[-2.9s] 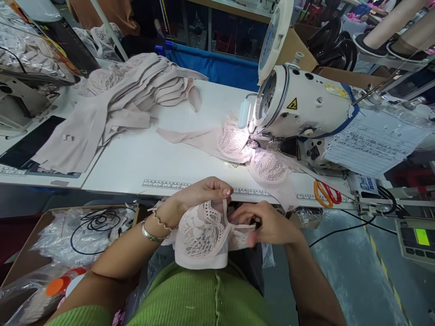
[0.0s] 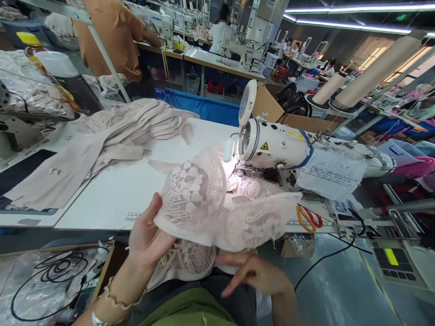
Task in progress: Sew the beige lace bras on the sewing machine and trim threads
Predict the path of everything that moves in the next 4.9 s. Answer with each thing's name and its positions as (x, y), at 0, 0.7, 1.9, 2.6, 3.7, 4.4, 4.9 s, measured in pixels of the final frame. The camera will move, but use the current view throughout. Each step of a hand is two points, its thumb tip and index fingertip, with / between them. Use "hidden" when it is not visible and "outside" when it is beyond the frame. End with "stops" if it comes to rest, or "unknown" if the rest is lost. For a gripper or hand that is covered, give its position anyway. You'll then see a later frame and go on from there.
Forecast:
beige lace bra: (219, 210) (225, 285) (219, 263) (215, 264) (216, 250) (228, 260) (236, 255)
small black thread snips: hidden hidden (267, 269) (267, 270) (268, 244) (261, 251) (268, 247)
left hand: (166, 196)/(178, 181) (224, 274)/(224, 277) (217, 238)/(210, 239) (208, 237)/(201, 238) (203, 232)/(200, 233) (238, 248)/(233, 259) (236, 245)/(232, 256)
right hand: (241, 270)/(237, 285) (236, 282)/(250, 293) (250, 274)/(251, 284) (247, 268)/(246, 278) (254, 236)/(254, 243) (239, 254)/(245, 244) (251, 242)/(251, 248)

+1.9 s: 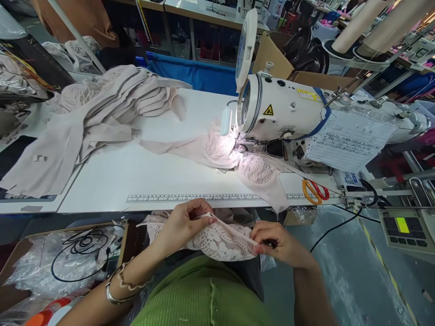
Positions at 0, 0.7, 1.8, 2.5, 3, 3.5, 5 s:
beige lace bra: (221, 239) (216, 240) (218, 227) (230, 237) (238, 232) (240, 230) (236, 230)
small black thread snips: (270, 243) (270, 244) (271, 220) (264, 227) (271, 223) (268, 222) (260, 222)
left hand: (217, 217)/(211, 217) (208, 217)/(200, 217) (204, 211)/(200, 212) (239, 225)/(235, 235) (238, 223)/(234, 233) (236, 219)/(231, 230) (246, 217)/(242, 219)
right hand: (252, 249)/(254, 256) (250, 243)/(249, 251) (257, 213)/(257, 219) (242, 230)/(247, 221) (254, 219)/(254, 224) (250, 216)/(255, 218) (251, 217)/(247, 217)

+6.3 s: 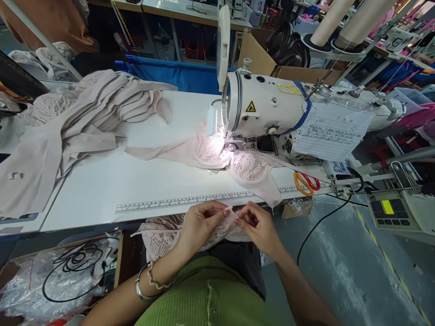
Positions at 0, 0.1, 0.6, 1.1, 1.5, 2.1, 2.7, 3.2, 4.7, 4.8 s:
beige lace bra: (223, 229) (223, 229) (223, 229) (224, 232) (224, 233) (225, 232) (226, 232) (227, 231) (214, 228) (218, 228)
small black thread snips: (249, 219) (251, 220) (250, 220) (248, 220) (250, 220) (251, 215) (252, 212) (251, 215) (275, 206) (262, 219)
left hand: (233, 210)/(231, 212) (233, 209)/(231, 210) (231, 209)/(229, 213) (233, 213)/(230, 216) (234, 214)/(232, 216) (237, 216)/(236, 217) (236, 216)/(234, 222) (231, 217)/(227, 215) (202, 216)/(197, 218) (210, 219)/(204, 222)
right hand: (234, 217)/(240, 222) (236, 215)/(243, 224) (237, 215)/(240, 221) (233, 216)/(235, 222) (234, 214)/(238, 225) (240, 210)/(236, 214) (240, 206)/(242, 213) (237, 209)/(241, 217) (258, 203)/(259, 201) (248, 210)/(246, 205)

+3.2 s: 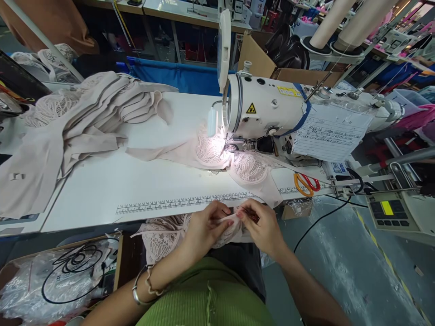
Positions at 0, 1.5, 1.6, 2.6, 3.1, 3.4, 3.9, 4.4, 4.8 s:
beige lace bra: (228, 232) (214, 228) (219, 229) (196, 247) (202, 226) stops
small black thread snips: (251, 216) (275, 206) (262, 219) (234, 217) (244, 190) (246, 155) (247, 158) (240, 164) (239, 165)
left hand: (231, 218)/(227, 216) (203, 217)/(197, 219) (211, 219)/(204, 223) unknown
right hand: (238, 210)/(242, 218) (258, 203)/(259, 202) (248, 210)/(246, 206) (233, 219)/(229, 224) (244, 185)/(238, 189) (243, 154)/(243, 150) (247, 155)/(243, 154) (245, 160)/(230, 156) (242, 161)/(228, 156)

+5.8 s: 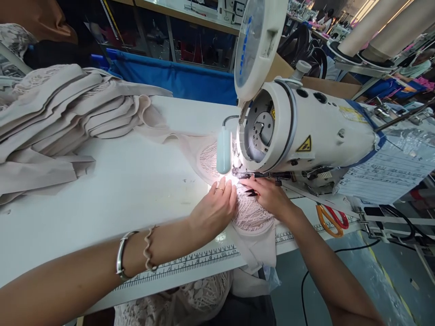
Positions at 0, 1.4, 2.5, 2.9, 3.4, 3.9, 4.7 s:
beige lace bra: (232, 186) (224, 180) (216, 173) (217, 173) (215, 172) (212, 170) (209, 167)
small black thread snips: (251, 193) (252, 200) (252, 200) (252, 204) (251, 205) (252, 206) (254, 205)
left hand: (235, 203)/(235, 185) (231, 196)/(235, 198) (236, 203)/(240, 199) (230, 190)/(234, 191) (226, 191)/(236, 191) (226, 187)/(222, 194) (223, 189)/(237, 189)
right hand: (257, 189)/(239, 182) (256, 189)/(242, 193) (253, 189)/(236, 186) (250, 190)/(234, 190) (249, 190)/(236, 192) (250, 190)/(238, 195) (253, 190)/(241, 196)

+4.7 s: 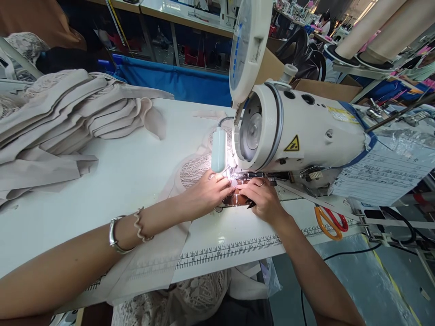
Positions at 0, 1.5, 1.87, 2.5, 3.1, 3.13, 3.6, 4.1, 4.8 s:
beige lace bra: (206, 167) (197, 145) stops
beige lace bra: hidden outside outside (180, 285) (205, 251) (206, 251) (211, 247) (205, 242) (201, 242)
small black thread snips: (251, 205) (248, 233) (249, 240) (206, 313) (226, 240) (227, 240) (232, 243) (213, 234) (213, 249)
left hand: (220, 189)/(234, 189) outside outside (103, 200)/(121, 181) (195, 262)/(180, 281) (199, 265)/(181, 284) (212, 262)/(195, 280) (211, 255)/(188, 284) (168, 182)/(164, 182)
right hand: (250, 191)/(237, 196) (254, 224)/(227, 223) (256, 232)/(231, 231) (205, 300)/outside (210, 234)/(218, 247) (212, 232)/(219, 248) (215, 237)/(229, 253) (211, 236)/(210, 244) (216, 250)/(212, 250)

